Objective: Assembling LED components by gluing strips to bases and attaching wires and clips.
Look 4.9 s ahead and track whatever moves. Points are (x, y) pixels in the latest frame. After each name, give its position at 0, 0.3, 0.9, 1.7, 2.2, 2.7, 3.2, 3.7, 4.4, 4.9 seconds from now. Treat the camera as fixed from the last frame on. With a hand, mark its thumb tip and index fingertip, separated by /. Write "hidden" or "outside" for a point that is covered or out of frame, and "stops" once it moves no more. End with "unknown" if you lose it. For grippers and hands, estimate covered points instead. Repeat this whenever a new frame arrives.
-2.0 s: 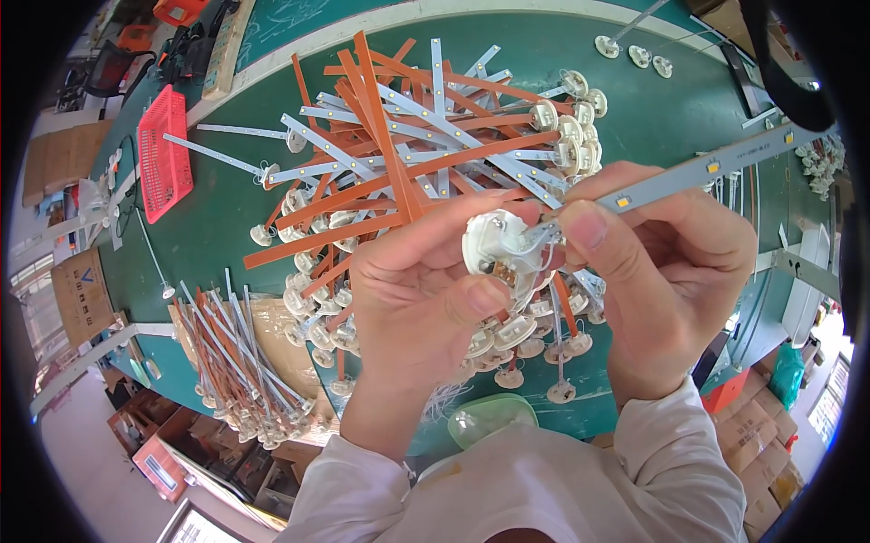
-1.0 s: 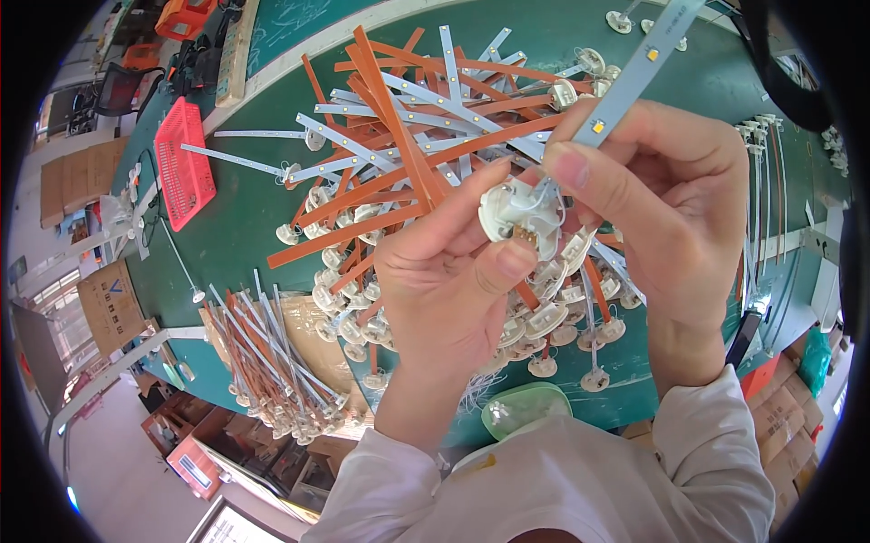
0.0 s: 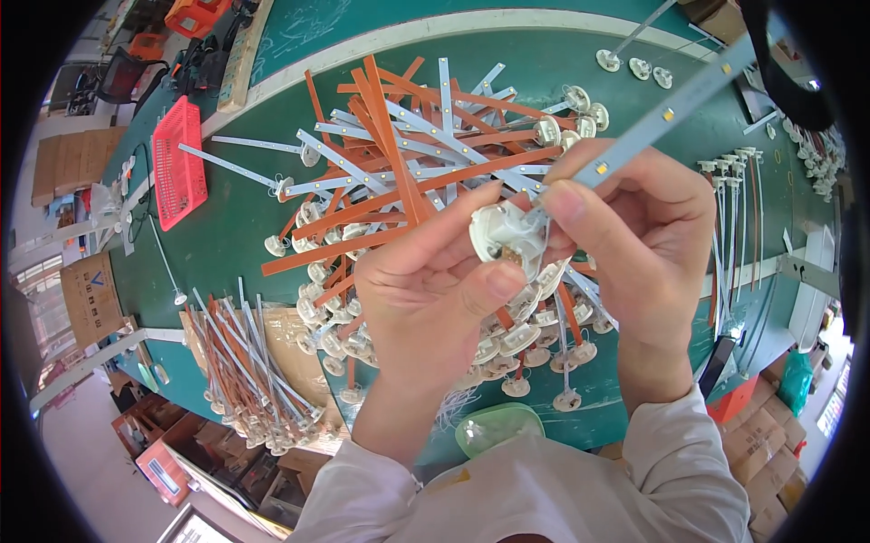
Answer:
LED strip with orange back and round white base: (633, 141) (664, 197) (675, 208) (688, 369) (630, 381) (619, 372) (613, 371) (670, 259) (656, 175) (739, 81)
left hand: (510, 273)/(488, 181) (539, 330)/(486, 198) (547, 338)/(496, 209) (540, 382)/(522, 309) (510, 299)/(507, 227) (524, 298)/(503, 201) (527, 282)/(504, 205) (546, 278)/(511, 175) (555, 288)/(522, 186) (546, 273)/(478, 162)
right hand: (563, 197)/(557, 191) (592, 247)/(601, 198) (584, 255)/(588, 229) (641, 385)/(622, 357) (564, 358)/(591, 350) (563, 342)/(575, 322) (561, 337)/(573, 326) (597, 251)/(610, 227) (610, 205)/(604, 171) (648, 105)/(646, 83)

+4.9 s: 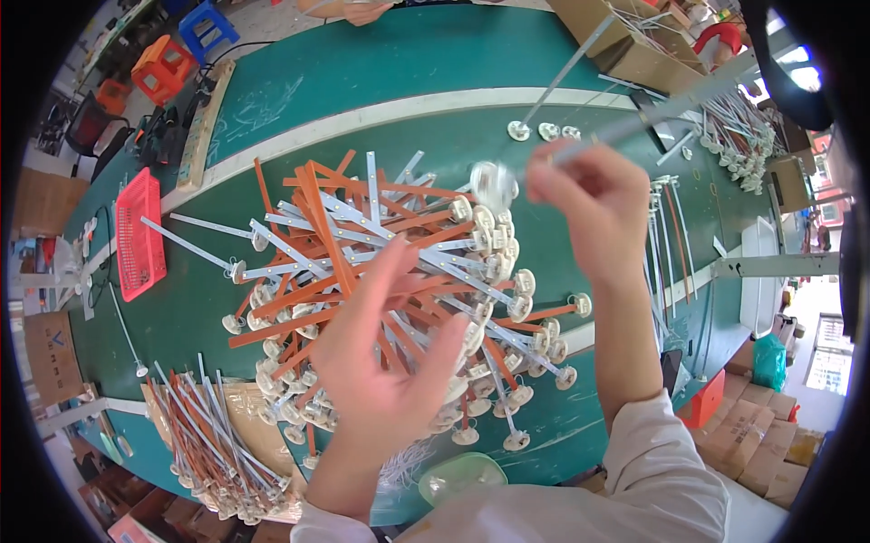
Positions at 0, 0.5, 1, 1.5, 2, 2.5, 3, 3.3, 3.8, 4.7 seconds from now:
LED strip with orange back and round white base: (618, 130) (583, 81) (553, 92) (572, 163) (548, 204) (536, 213) (515, 211) (512, 205) (514, 209) (512, 216)
left hand: (459, 327)/(396, 246) (348, 449)/(333, 424) (345, 454)/(340, 432) (347, 448)/(346, 432) (341, 445)/(341, 428) (350, 415)/(347, 379) (452, 166)/(479, 117) (455, 159)/(483, 117) (455, 152)/(486, 123) (446, 150)/(479, 123)
right hand: (535, 175)/(535, 155) (545, 121)/(548, 118) (527, 146)/(532, 141) (532, 134)/(530, 127) (528, 128)/(520, 123) (525, 130)/(519, 125) (513, 132)/(506, 125) (509, 130)/(503, 124) (511, 133)/(506, 129) (507, 139)/(501, 132)

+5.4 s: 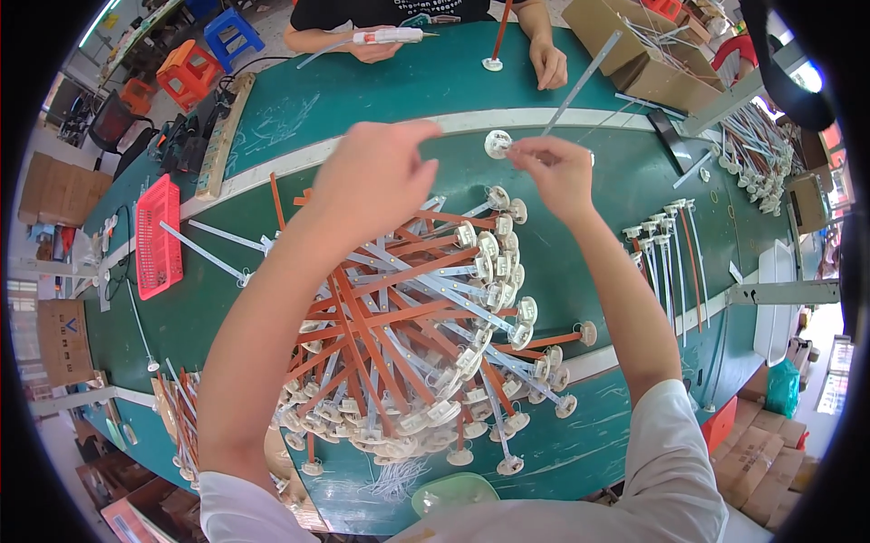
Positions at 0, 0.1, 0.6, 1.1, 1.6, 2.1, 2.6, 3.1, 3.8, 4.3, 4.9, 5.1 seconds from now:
LED strip with orange back and round white base: (564, 152) (583, 106) (567, 98) (518, 97) (483, 128) (480, 131) (467, 124) (440, 81) (352, 97) (285, 85) (288, 94) (291, 91)
left hand: (426, 170)/(440, 144) (409, 194)/(413, 173) (354, 291)/(352, 285) (414, 239)/(403, 178) (475, 218)/(480, 181) (473, 216)/(476, 176) (460, 220)/(465, 173) (408, 190)/(422, 126) (380, 199)/(400, 172) (321, 152)/(331, 127) (312, 137)/(320, 113) (317, 136)/(321, 112)
right hand: (519, 158)/(518, 154) (524, 152)/(524, 150) (527, 146)/(529, 144) (503, 143)/(505, 138) (471, 166)/(466, 142) (465, 166)/(460, 144) (461, 164)/(456, 141) (418, 153)/(412, 137) (361, 149)/(358, 146) (367, 138)/(360, 123) (352, 153)/(322, 122) (352, 153)/(321, 124)

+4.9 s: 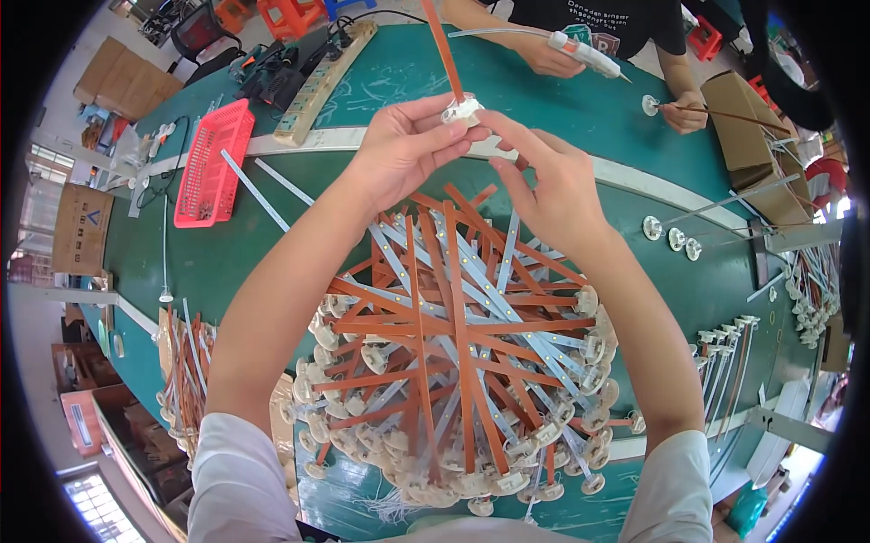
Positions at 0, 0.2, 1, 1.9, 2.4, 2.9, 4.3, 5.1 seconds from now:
LED strip with orange back and round white base: (447, 60) (455, 58) (479, 63) (468, 64) (463, 74) (496, 62) (648, 84) (676, 105)
left hand: (464, 124)/(477, 99) (469, 126)/(477, 97) (480, 120)/(477, 109) (464, 130)/(488, 112) (454, 151)/(492, 124) (489, 131)/(505, 109) (576, 155)/(586, 104) (404, 532)/(406, 533)
right hand: (505, 163)/(490, 114) (506, 164)/(488, 116) (504, 151)/(485, 109) (503, 156)/(495, 109) (504, 193)/(501, 134) (527, 166)/(529, 126) (624, 104)/(619, 101) (623, 114)/(622, 107)

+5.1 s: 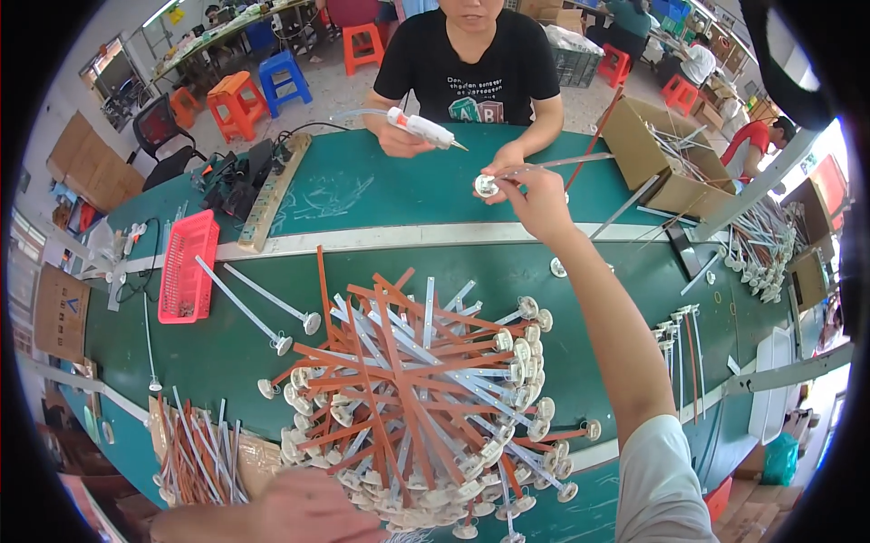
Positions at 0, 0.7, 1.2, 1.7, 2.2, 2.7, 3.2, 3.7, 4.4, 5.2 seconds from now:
LED strip with orange back and round white base: (541, 166) (520, 122) stops
left hand: (386, 527)/(384, 521) outside outside outside outside outside outside stops
right hand: (510, 183)/(509, 177) (497, 210)/(507, 177) (466, 188)/(504, 163) (467, 183)/(503, 161) (470, 183)/(503, 166) (607, 423)/(611, 430) (651, 503)/(645, 521) (618, 510)/(617, 520) stops

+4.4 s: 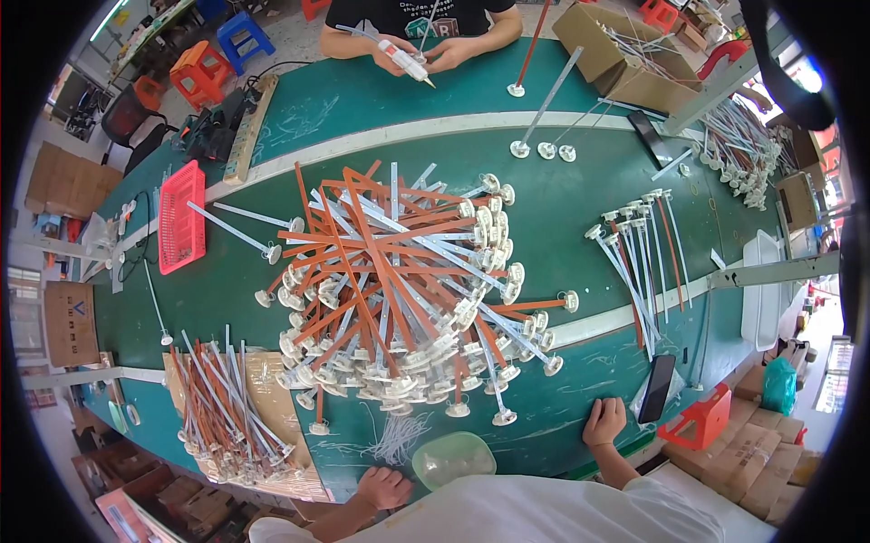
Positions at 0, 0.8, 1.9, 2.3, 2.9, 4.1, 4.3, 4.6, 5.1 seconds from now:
LED strip with round white base: hidden hidden (456, 262) (456, 262) (456, 262) (428, 266) (451, 278) (476, 338) (536, 375)
left hand: (412, 488)/(405, 489) (413, 491)/(408, 492) (406, 475)/(398, 481) (408, 471)/(399, 478) (402, 470)/(398, 478) (375, 474)/(375, 482) (376, 482)/(375, 488) (419, 453)/(417, 454) (464, 414)/(461, 406)
right hand: (605, 402)/(606, 408) (606, 404)/(607, 413) (605, 402)/(607, 408) (610, 399)/(610, 400) (604, 396)/(608, 400) (445, 293)/(467, 278) (477, 319)/(498, 303) (510, 391)/(509, 394) (562, 435)/(560, 438)

